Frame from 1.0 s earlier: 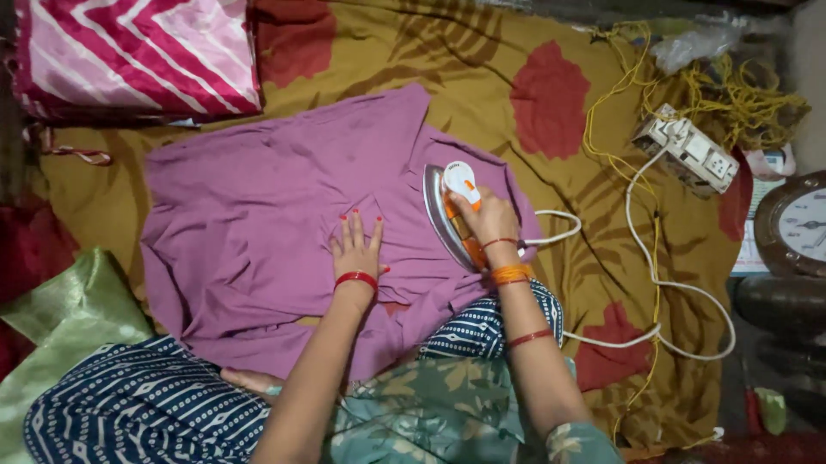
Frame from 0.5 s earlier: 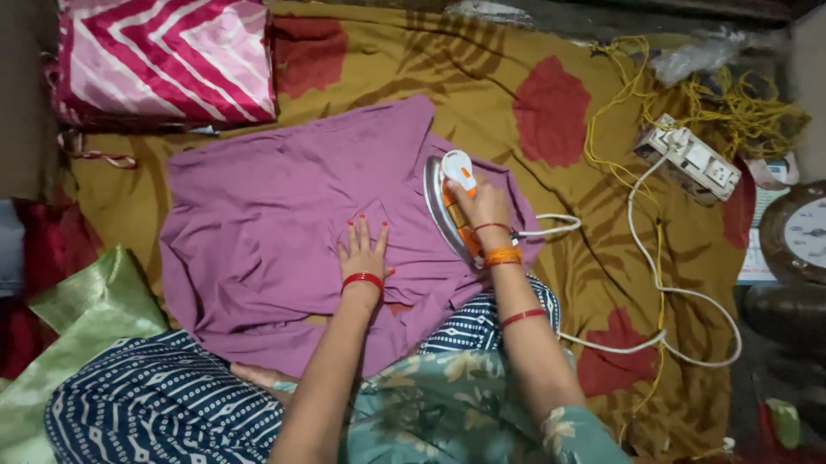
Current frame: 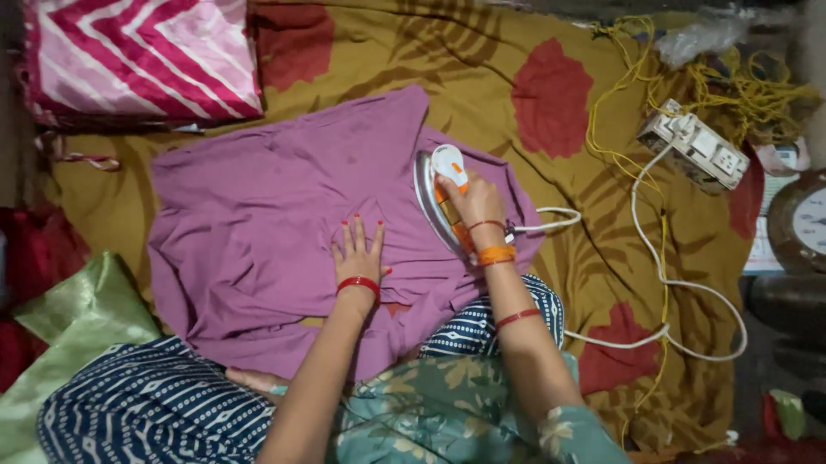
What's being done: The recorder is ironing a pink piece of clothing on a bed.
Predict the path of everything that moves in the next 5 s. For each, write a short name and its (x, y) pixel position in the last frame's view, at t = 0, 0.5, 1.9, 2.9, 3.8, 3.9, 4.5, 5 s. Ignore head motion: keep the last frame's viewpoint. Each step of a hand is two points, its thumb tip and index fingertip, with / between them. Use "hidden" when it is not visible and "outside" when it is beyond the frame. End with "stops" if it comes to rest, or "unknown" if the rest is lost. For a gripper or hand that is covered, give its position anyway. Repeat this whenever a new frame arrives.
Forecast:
orange and white electric iron: (448, 200) (453, 224) (456, 206) (449, 236) (399, 251) (396, 260) (382, 222) (463, 253)
left hand: (389, 271)/(378, 219) (362, 276)/(354, 232) (329, 289)/(283, 252) (334, 287)/(289, 251) (325, 292)/(288, 251) (324, 293)/(290, 251) (325, 296)/(290, 255) (316, 297)/(286, 254)
right hand: (438, 179)/(461, 180) (447, 197)/(470, 197) (453, 172)/(474, 173) (448, 208)/(469, 202) (400, 224)/(421, 214) (400, 236)/(420, 222) (386, 196)/(407, 188) (462, 237)/(457, 222)

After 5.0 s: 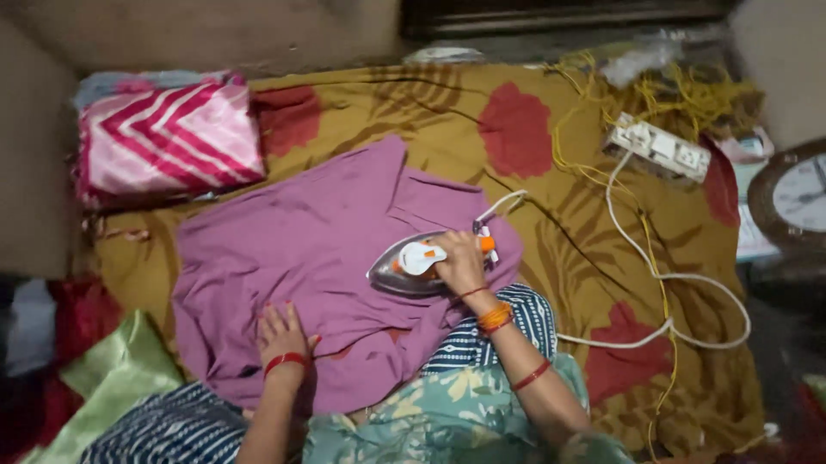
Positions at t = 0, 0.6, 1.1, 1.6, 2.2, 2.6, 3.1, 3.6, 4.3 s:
orange and white electric iron: (423, 264) (592, 138) (572, 154) (551, 154) (545, 163) stops
mauve pink garment: (336, 273) (336, 273) (336, 273) (336, 273) (336, 273) (336, 273) (354, 290) (371, 295) (342, 314)
left hand: (320, 338)/(288, 301) (306, 344)/(276, 304) (304, 350)/(275, 307) (305, 343)/(274, 305) (238, 344)/(215, 327) (233, 356)/(233, 341) (249, 338)/(253, 326) (240, 300)/(219, 282) (260, 295)/(278, 304)
right hand: (439, 258)/(431, 244) (574, 172)/(607, 166) (560, 180)/(583, 172) (547, 175)/(563, 166) (578, 185)/(602, 176) (440, 255)/(440, 246) (393, 293)/(383, 277) (420, 159)/(427, 154) (249, 313)/(242, 303)

